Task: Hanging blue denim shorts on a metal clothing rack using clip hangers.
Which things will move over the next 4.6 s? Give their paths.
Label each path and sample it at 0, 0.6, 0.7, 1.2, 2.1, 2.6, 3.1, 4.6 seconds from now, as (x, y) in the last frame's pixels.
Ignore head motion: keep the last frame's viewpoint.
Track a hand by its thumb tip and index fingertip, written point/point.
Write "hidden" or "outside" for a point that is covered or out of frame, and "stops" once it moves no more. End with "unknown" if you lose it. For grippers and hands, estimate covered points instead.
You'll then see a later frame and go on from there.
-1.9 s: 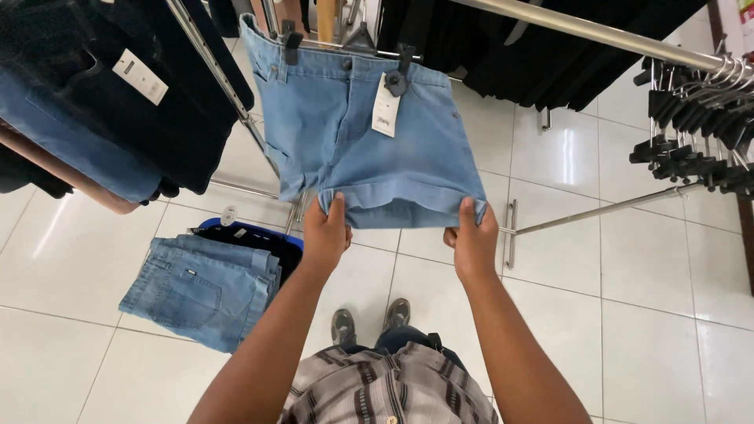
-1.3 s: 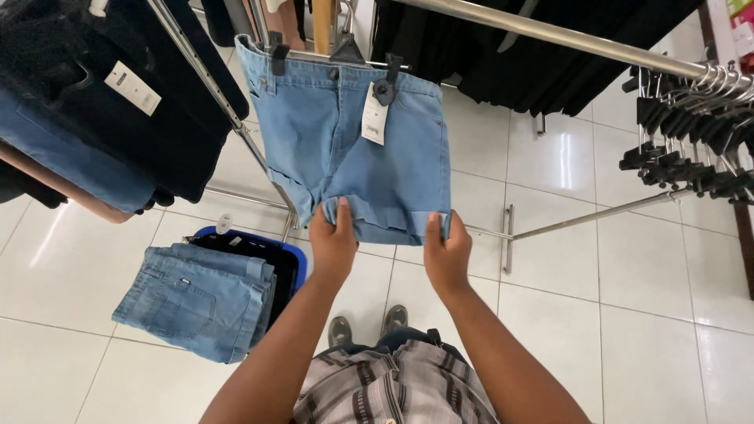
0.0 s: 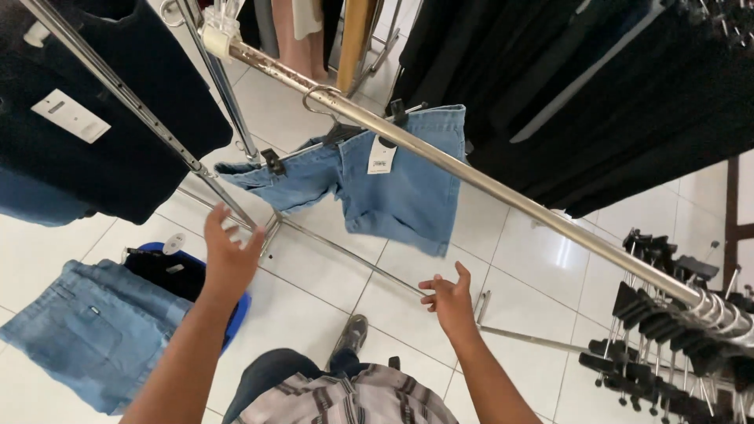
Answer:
light blue denim shorts: (359, 183) (298, 141) (302, 140) (334, 166) (294, 175) (296, 148) (331, 148) (290, 119)
black and metal clip hanger: (339, 134) (324, 141) (326, 139) (337, 149) (318, 143) (313, 128) (327, 130) (260, 93)
left hand: (261, 231)/(219, 207) (255, 204)/(240, 187) (255, 207)/(246, 196) (244, 206)/(250, 195) (221, 223)/(214, 203) (228, 181)/(231, 177) (335, 141)/(319, 124) (264, 100)/(264, 98)
right hand: (435, 276)/(452, 263) (316, 216)/(304, 211) (294, 199)/(276, 183) (258, 193)/(241, 169) (303, 202)/(284, 187) (541, 170)/(536, 156) (524, 192)/(510, 194) (565, 224)/(560, 208)

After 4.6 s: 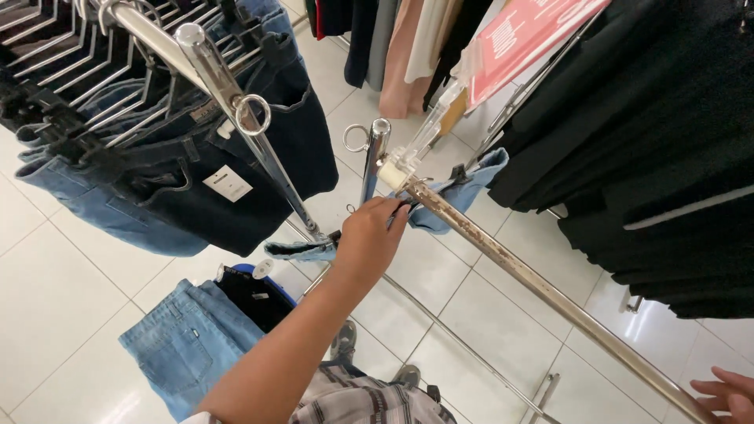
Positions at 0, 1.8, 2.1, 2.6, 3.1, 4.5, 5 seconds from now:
light blue denim shorts: (415, 212) (384, 235) stops
black and metal clip hanger: hidden hidden hidden outside outside (666, 410) (579, 352)
left hand: (406, 211)/(403, 203) (447, 295)/(422, 305) (497, 348)/(509, 345) outside outside outside (522, 376)/(516, 404)
right hand: (722, 399)/(711, 369) outside outside outside outside outside outside

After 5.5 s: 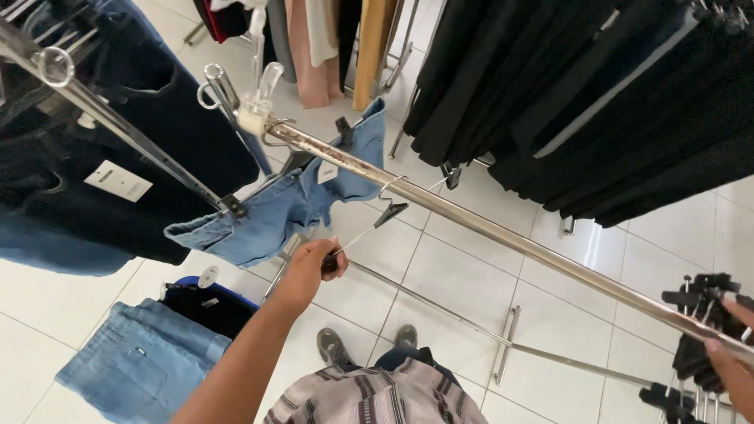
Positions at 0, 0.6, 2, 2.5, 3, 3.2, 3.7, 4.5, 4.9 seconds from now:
black and metal clip hanger: (389, 214) (297, 175) (291, 164) (291, 159) (297, 161) stops
left hand: (334, 238)/(339, 269) (253, 212)/(261, 235) (229, 207)/(234, 204) (244, 210)/(231, 206) (251, 215)/(232, 210) (268, 251)/(259, 246) outside outside outside

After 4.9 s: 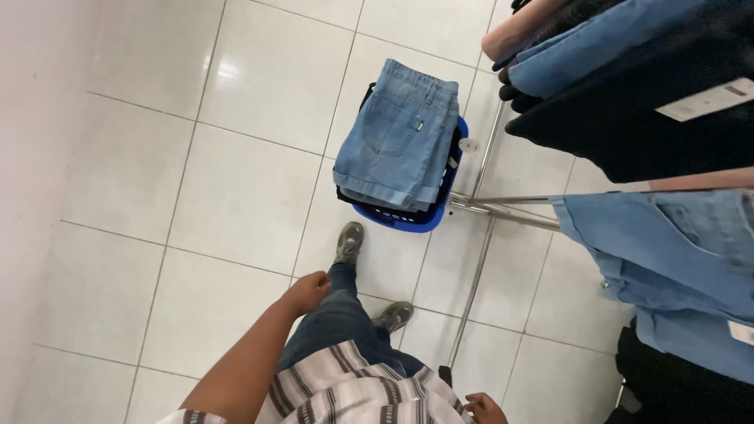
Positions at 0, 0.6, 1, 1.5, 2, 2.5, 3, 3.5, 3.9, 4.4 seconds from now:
light blue denim shorts: (397, 133) (404, 123) (416, 116) (444, 178) (547, 405) outside (417, 345) (376, 327) (361, 333) (356, 310)
left hand: (330, 282)/(330, 282) (384, 120)/(364, 98) (391, 128)/(398, 116) (393, 196)/(391, 183) (458, 379)/(474, 352) outside/(539, 398) (307, 182)/(331, 170) (236, 126)/(278, 116) (225, 232)/(274, 234) (240, 336)/(305, 355)
right hand: (470, 394)/(466, 398) (430, 408)/(424, 408) (427, 399)/(420, 397) (460, 325)/(459, 313) outside/(603, 391) outside outside outside (455, 404)/(469, 409) (411, 372)/(443, 380)

